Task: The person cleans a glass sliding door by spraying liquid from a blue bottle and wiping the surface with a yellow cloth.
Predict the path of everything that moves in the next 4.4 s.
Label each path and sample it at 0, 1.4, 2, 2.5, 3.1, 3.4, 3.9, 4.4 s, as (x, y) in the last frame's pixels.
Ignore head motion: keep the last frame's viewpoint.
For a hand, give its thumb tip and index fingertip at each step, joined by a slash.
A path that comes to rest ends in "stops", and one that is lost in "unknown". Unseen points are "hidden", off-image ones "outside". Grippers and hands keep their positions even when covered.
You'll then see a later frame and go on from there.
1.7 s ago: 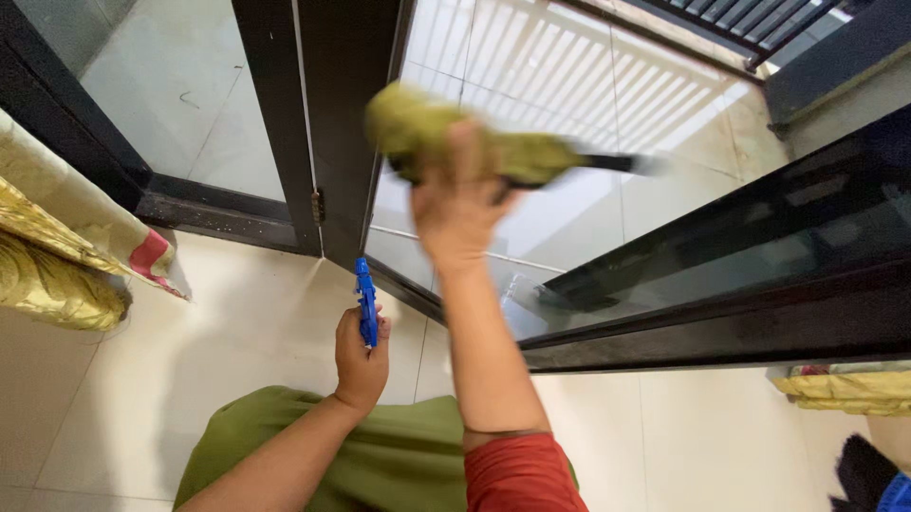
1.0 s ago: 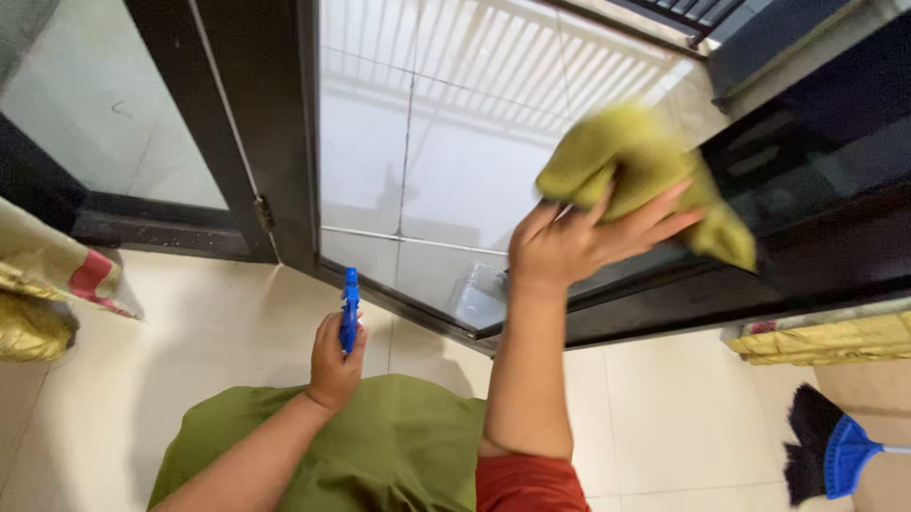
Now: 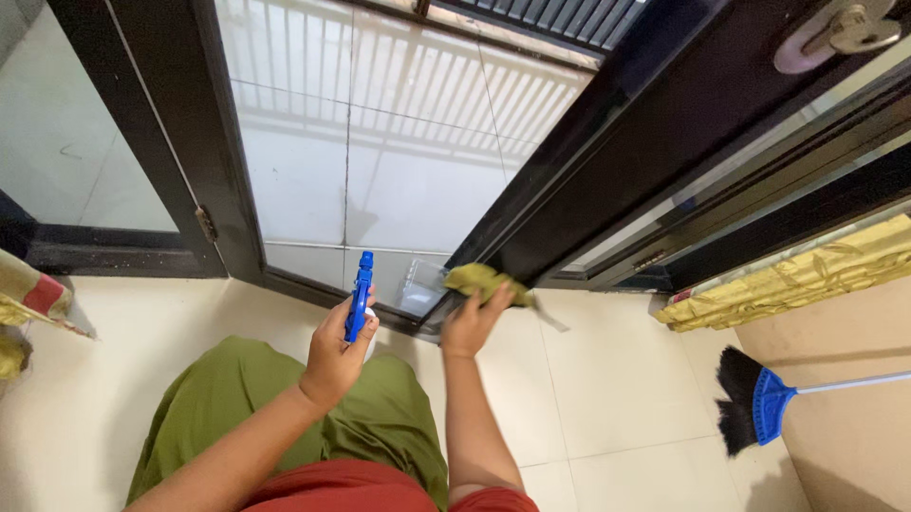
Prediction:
spray bottle with blue nozzle: (360, 306) (249, 317) (253, 319) (253, 315) (287, 322) (308, 327) (314, 330) (304, 328)
yellow cloth with black trim: (487, 286) (332, 34) (460, 213) (365, 234) (411, 295) (608, 187) (463, 290) (508, 103)
left hand: (373, 323)/(367, 294) (265, 326)/(261, 310) (268, 329)/(263, 315) (270, 329)/(266, 315) (302, 336)/(297, 320) (321, 342)/(317, 326) (327, 344)/(323, 329) (316, 342)/(313, 328)
right hand: (472, 302)/(480, 284) (297, 74)/(302, 39) (424, 219)/(439, 202) (359, 247)/(353, 234) (455, 256)/(448, 248) (623, 198)/(653, 190) (464, 295)/(468, 285) (426, 164)/(447, 125)

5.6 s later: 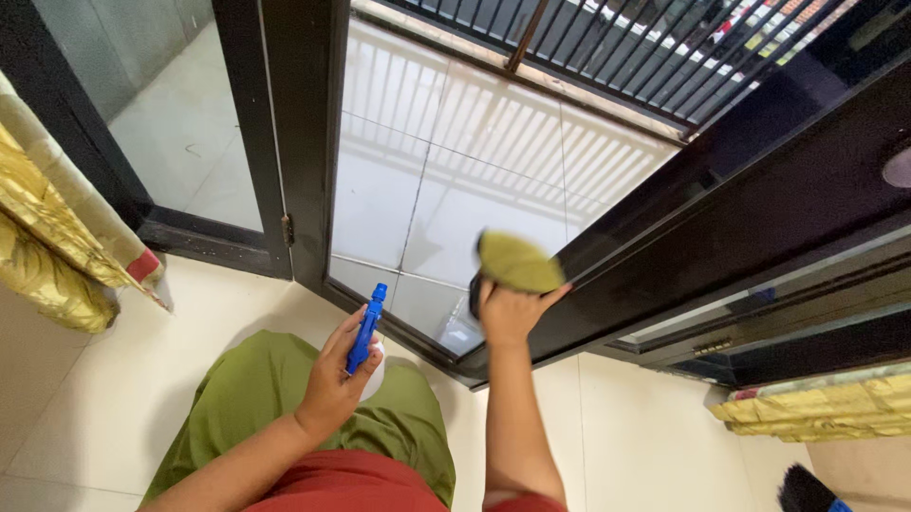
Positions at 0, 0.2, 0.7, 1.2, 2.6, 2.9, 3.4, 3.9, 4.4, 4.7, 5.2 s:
spray bottle with blue nozzle: (367, 340) (369, 342) (347, 344) (374, 350) (355, 349) (347, 343) (349, 350) (343, 346) (355, 343) (351, 343) (343, 341)
yellow cloth with black trim: (514, 267) (572, 155) (455, 280) (643, 271) (589, 203) (408, 169) (571, 217) (440, 288) (484, 161) (456, 282) (471, 114)
left hand: (378, 353)/(374, 324) (378, 358)/(376, 322) (359, 356)/(357, 336) (384, 364)/(384, 348) (365, 359)/(365, 337) (358, 357)/(357, 340) (360, 360)/(354, 328) (352, 360)/(351, 340) (366, 356)/(366, 332) (360, 357)/(358, 347) (354, 355)/(349, 320)
right hand: (486, 271)/(510, 252) (502, 167)/(529, 148) (456, 295)/(456, 273) (568, 258)/(619, 247) (515, 174)/(535, 177) (398, 199)/(407, 181) (502, 188)/(528, 188) (428, 306)/(428, 288) (448, 171)/(459, 165) (440, 296)/(443, 278) (431, 140)/(439, 134)

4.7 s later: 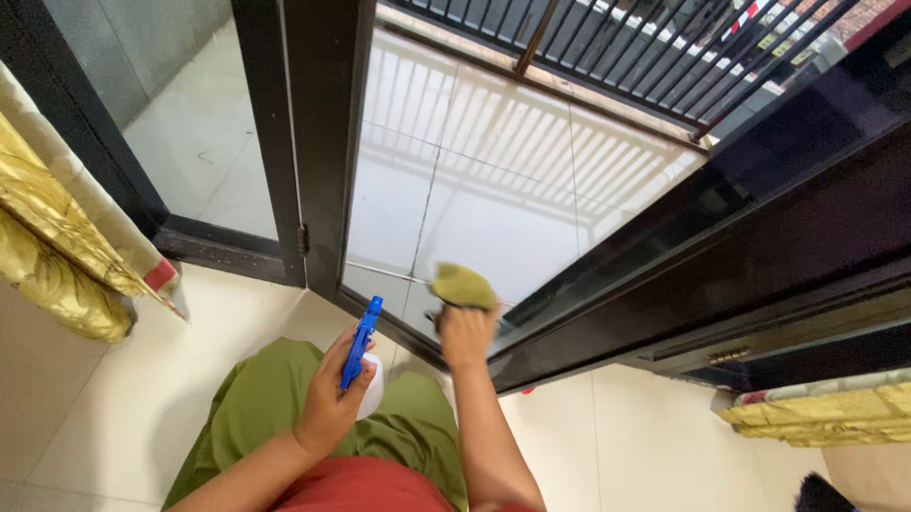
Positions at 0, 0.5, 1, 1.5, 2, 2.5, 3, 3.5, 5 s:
spray bottle with blue nozzle: (362, 354) (354, 352) (342, 349) (337, 351) (381, 356) (403, 361) (394, 360) (376, 320) (350, 379)
yellow cloth with black trim: (463, 289) (481, 123) (594, 233) (371, 140) (574, 228) (565, 351) (732, 211) (532, 263) (489, 279)
left hand: (371, 368)/(369, 358) (365, 366)/(359, 331) (353, 361)/(341, 325) (349, 363)/(336, 327) (391, 371)/(387, 347) (411, 376)/(410, 364) (404, 374)/(403, 350) (388, 333)/(383, 313) (373, 390)/(354, 363)
right hand: (447, 303)/(450, 285) (440, 149)/(448, 143) (538, 205)/(588, 204) (369, 182)/(371, 154) (544, 233)/(556, 219) (529, 328)/(569, 325) (633, 188)/(708, 166) (486, 255)/(518, 237) (459, 285)/(480, 259)

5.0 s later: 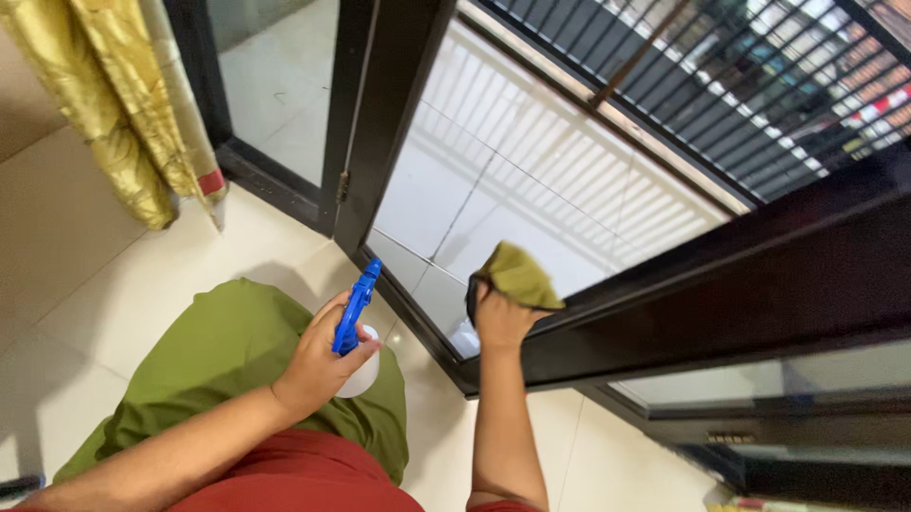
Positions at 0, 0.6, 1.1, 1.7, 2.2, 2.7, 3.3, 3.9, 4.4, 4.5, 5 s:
spray bottle with blue nozzle: (356, 324) (328, 320) (280, 224) (265, 142) (256, 93) (204, 42) (268, 124) (278, 162) (249, 186) (248, 188) (219, 161)
yellow cloth with black trim: (514, 280) (542, 219) (479, 201) (469, 75) (436, 90) (428, 77) (425, 59) (423, 77) (364, 121) (343, 134) outside
left hand: (374, 341)/(364, 312) (341, 333)/(334, 293) (292, 233)/(282, 190) (271, 150)/(270, 106) (266, 98)/(259, 65) (214, 42)/(194, 7) (276, 124)/(258, 98) (285, 156)/(271, 138) (254, 197)/(250, 167) (252, 198)/(250, 172) (227, 172)/(215, 138)
right hand: (483, 277)/(511, 258) (485, 228)/(524, 201) (450, 194)/(462, 175) (418, 93)/(441, 60) (394, 76)/(427, 57) (391, 63)/(416, 43) (386, 51)/(407, 28) (391, 65)/(413, 47) (336, 116)/(351, 96) (323, 138)/(334, 117) (279, 7)/outside

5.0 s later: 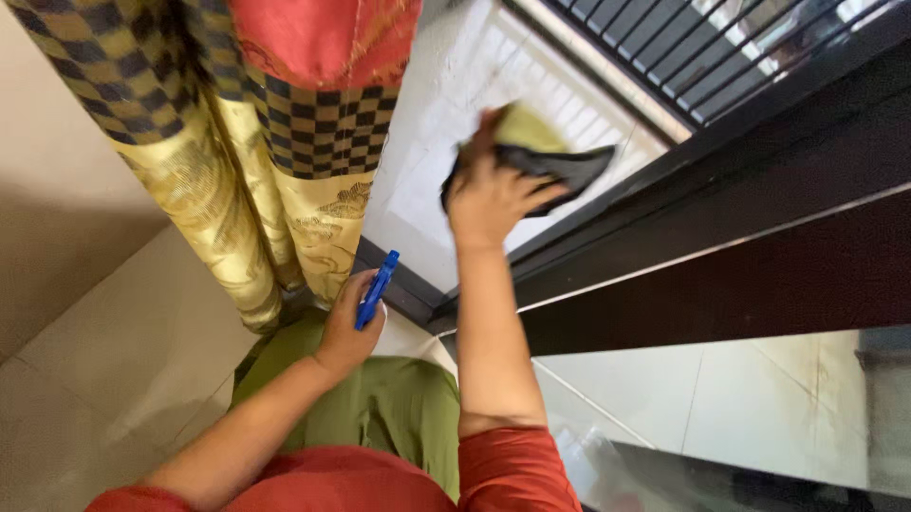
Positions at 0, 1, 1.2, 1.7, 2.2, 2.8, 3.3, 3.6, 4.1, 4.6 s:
spray bottle with blue nozzle: (374, 296) (366, 287) (373, 293) (373, 289) (362, 288) (420, 304) (409, 327) (399, 324) (378, 268) (353, 229)
yellow cloth with black trim: (530, 154) (465, 245) (553, 165) (472, 245) (432, 150) (591, 301) (567, 300) (565, 304) (505, 193) (549, 187)
left hand: (380, 306)/(374, 272) (374, 293)/(370, 255) (382, 297)/(379, 259) (380, 297)/(379, 257) (370, 297)/(364, 259) (421, 312)/(423, 279) (413, 333)/(406, 308) (408, 324)/(401, 302) (384, 281)/(380, 242) (356, 242)/(357, 193)
right hand: (465, 164)/(484, 131) (438, 239)/(455, 219) (497, 156)/(540, 142) (443, 236)/(467, 218) (428, 185)/(426, 151) (550, 299)/(561, 275) (541, 301)/(542, 285) (536, 304)/(539, 288) (472, 217)/(484, 190) (490, 160)/(514, 157)

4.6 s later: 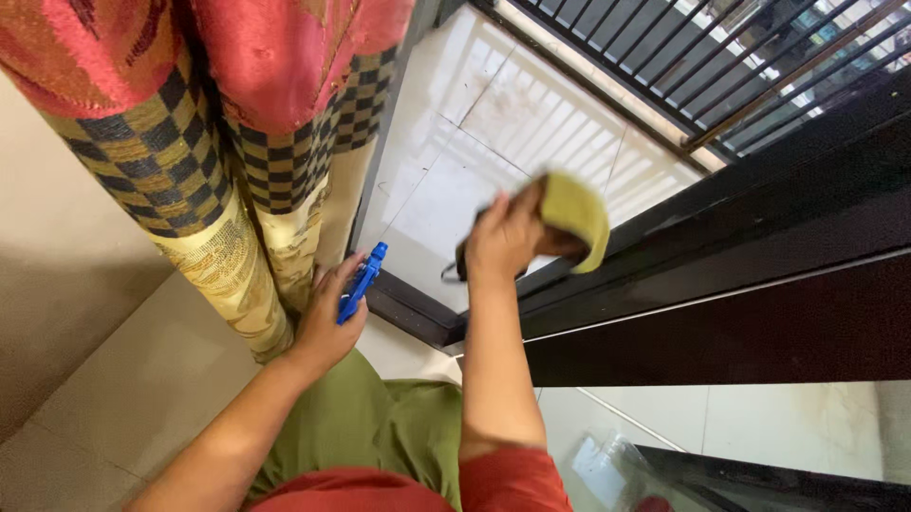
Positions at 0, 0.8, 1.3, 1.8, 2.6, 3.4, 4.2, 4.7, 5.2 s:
spray bottle with blue nozzle: (359, 289) (352, 261) (352, 258) (355, 257) (353, 260) (362, 265) (353, 270) (358, 280) (350, 289)
yellow cloth with black trim: (555, 222) (533, 84) (600, 172) (489, 184) (418, 162) (502, 257) (496, 270) (439, 262) (468, 161)
left hand: (362, 300)/(359, 251) (358, 272)/(345, 216) (358, 265)/(355, 223) (360, 266)/(359, 226) (359, 268)/(357, 228) (367, 275)/(367, 236) (359, 282)/(351, 244) (364, 286)/(356, 251) (354, 295)/(341, 263)
right hand: (492, 200)/(516, 193) (462, 118)/(478, 102) (561, 137)/(626, 130) (445, 174)/(456, 163) (388, 161)/(386, 126) (477, 234)/(519, 227) (474, 263)/(496, 249) (428, 269)/(432, 249) (433, 181)/(433, 166)

